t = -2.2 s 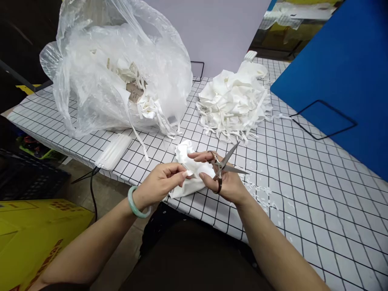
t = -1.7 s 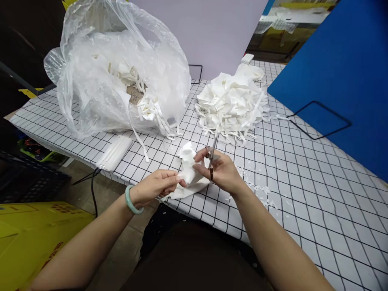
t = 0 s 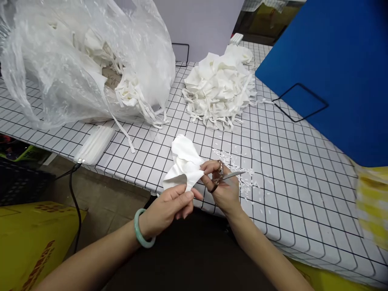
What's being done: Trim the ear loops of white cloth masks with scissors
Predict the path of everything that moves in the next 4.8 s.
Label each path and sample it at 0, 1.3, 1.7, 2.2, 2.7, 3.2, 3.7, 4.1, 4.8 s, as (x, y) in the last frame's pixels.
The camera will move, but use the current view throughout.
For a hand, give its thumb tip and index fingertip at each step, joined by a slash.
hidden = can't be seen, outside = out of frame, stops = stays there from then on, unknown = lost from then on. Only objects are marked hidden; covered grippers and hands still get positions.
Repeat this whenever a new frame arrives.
metal scissors: (223, 176) (217, 192) (219, 193) (220, 193) (238, 198) (225, 164) (167, 161) (208, 133) (175, 169)
white cloth mask: (184, 164) (198, 156) (200, 156) (201, 156) (205, 164) (176, 165) (161, 171) (173, 161) (168, 166)
left hand: (194, 190)/(200, 201) (206, 176)/(205, 194) (211, 180)/(209, 196) (213, 182)/(215, 198) (239, 186)/(242, 197) (140, 134)/(143, 142) (131, 134)/(130, 141) (133, 132)/(131, 129) (148, 186)/(141, 195)
right hand: (201, 173)/(207, 175) (203, 205)/(222, 207) (206, 205)/(226, 209) (206, 203)/(225, 209) (226, 201)/(240, 216) (213, 168)/(217, 167) (174, 165)/(170, 160) (195, 140)/(199, 138) (164, 175)/(169, 173)

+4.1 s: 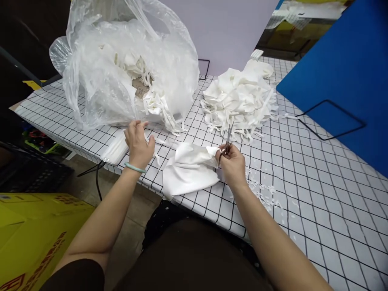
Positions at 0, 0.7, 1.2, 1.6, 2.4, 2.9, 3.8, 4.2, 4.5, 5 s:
metal scissors: (228, 144) (193, 176) (194, 191) (214, 158) (212, 170) (221, 199) (224, 204) (239, 213) (262, 204) (192, 158)
white cloth mask: (190, 169) (186, 173) (191, 172) (195, 166) (204, 170) (199, 171) (205, 173) (214, 178) (204, 174) (177, 174)
left hand: (156, 138)/(154, 135) (165, 191)/(158, 198) (182, 208)/(186, 210) (182, 191)/(184, 187) (198, 161)/(206, 176) (222, 187)/(223, 202) (235, 194)/(237, 208) (263, 205)/(260, 219) (188, 167)/(186, 180) (171, 173)/(169, 164)
right hand: (214, 150)/(218, 149) (183, 181)/(187, 180) (185, 199)/(191, 192) (199, 170)/(202, 166) (201, 180)/(206, 179) (221, 213)/(242, 217) (226, 213)/(251, 223) (244, 219)/(266, 238) (253, 206)/(256, 205) (192, 166)/(197, 164)

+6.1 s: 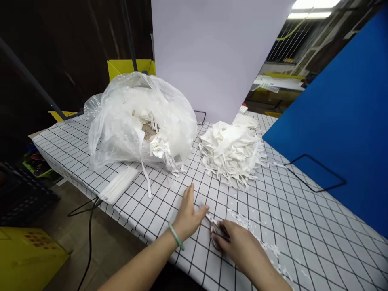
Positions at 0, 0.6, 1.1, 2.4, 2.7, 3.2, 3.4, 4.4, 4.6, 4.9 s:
metal scissors: (213, 226) (214, 225) (214, 225) (214, 225) (214, 225) (214, 225) (214, 225) (219, 234) (226, 241) (229, 245)
bunch of white cloth masks: (160, 146) (164, 138) (156, 150) (161, 182) (163, 185) (158, 187) stops
white cloth mask: hidden hidden hidden (175, 188) (181, 194) (194, 206) (196, 214) (185, 183) (203, 196) (212, 204)
left hand: (206, 207)/(198, 186) (159, 132)/(157, 130) unknown
right hand: (221, 232)/(220, 234) (160, 138)/(163, 128) (151, 172)/(152, 172) (181, 230)/(181, 225) (177, 214)/(183, 206) (208, 218)/(203, 216) (212, 210)/(213, 216) (230, 241)/(225, 242) (238, 253)/(231, 250) (244, 259)/(238, 258)

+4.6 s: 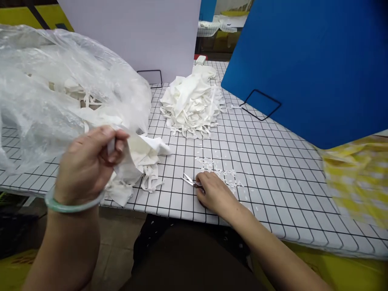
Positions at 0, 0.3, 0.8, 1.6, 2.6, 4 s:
metal scissors: (194, 184) (196, 186) (219, 174) (197, 225) (202, 181) (213, 201)
white cloth mask: (142, 151) (158, 156) (171, 162) (169, 163) (167, 157) (177, 165)
left hand: (111, 128)/(120, 136) (149, 153)/(157, 159) (198, 180)/(205, 191) (202, 172)/(205, 176) (182, 167)/(189, 180) (205, 190)/(209, 203)
right hand: (203, 188)/(198, 188) (208, 190)/(203, 191) (219, 178)/(220, 177) (207, 211)/(196, 204) (184, 197)/(190, 190) (204, 209)/(221, 215)

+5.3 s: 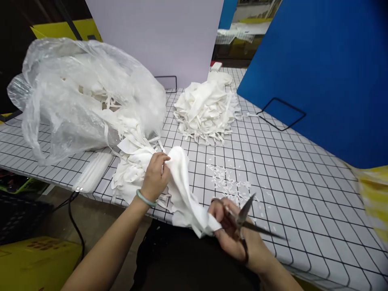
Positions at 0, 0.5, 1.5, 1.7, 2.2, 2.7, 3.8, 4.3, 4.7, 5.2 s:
metal scissors: (240, 222) (229, 216) (213, 192) (205, 181) (209, 189) (198, 192) (205, 196) (217, 211) stops
white cloth mask: (186, 194) (186, 184) (180, 187) (178, 187) (185, 192) (175, 190) (185, 191) (180, 185) stops
left hand: (166, 166)/(172, 161) (165, 146)/(166, 147) (170, 160)/(176, 161) (169, 161)/(178, 162) (176, 183)/(177, 192) (193, 234)/(191, 241) (192, 190)/(201, 200) (209, 205)/(213, 215) (210, 206)/(207, 218) (213, 207)/(217, 218)
right hand: (210, 226)/(220, 220) (208, 225)/(215, 219) (193, 198)/(198, 193) (182, 186)/(190, 177) (190, 194)/(193, 183) (190, 199)/(191, 191) (184, 204)/(189, 202) (204, 231)/(223, 225) (205, 231)/(229, 230) (206, 226)/(230, 229)

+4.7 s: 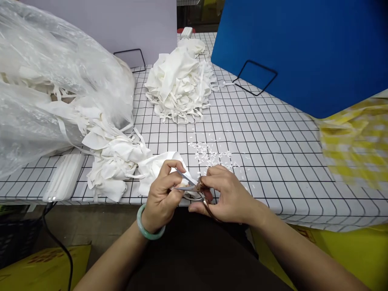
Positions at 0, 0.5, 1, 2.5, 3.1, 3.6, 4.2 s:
metal scissors: (198, 188) (199, 187) (222, 187) (198, 101) (180, 155) (171, 147) (164, 127)
white cloth mask: (156, 170) (157, 169) (167, 169) (169, 71) hidden hidden hidden
white cloth mask: hidden hidden hidden hidden (121, 150) (120, 164) (122, 159)
left hand: (186, 185)/(186, 197) (189, 185)/(195, 194) (217, 181)/(220, 189) (159, 139)/(166, 137) (140, 167)/(145, 160) (144, 161)/(161, 180) (111, 165)/(114, 166)
right hand: (187, 208)/(210, 201) (187, 204)/(212, 200) (210, 192)/(231, 200) (180, 107)/(190, 104) (159, 177)/(170, 172) (150, 165)/(162, 155) (133, 156)/(143, 150)

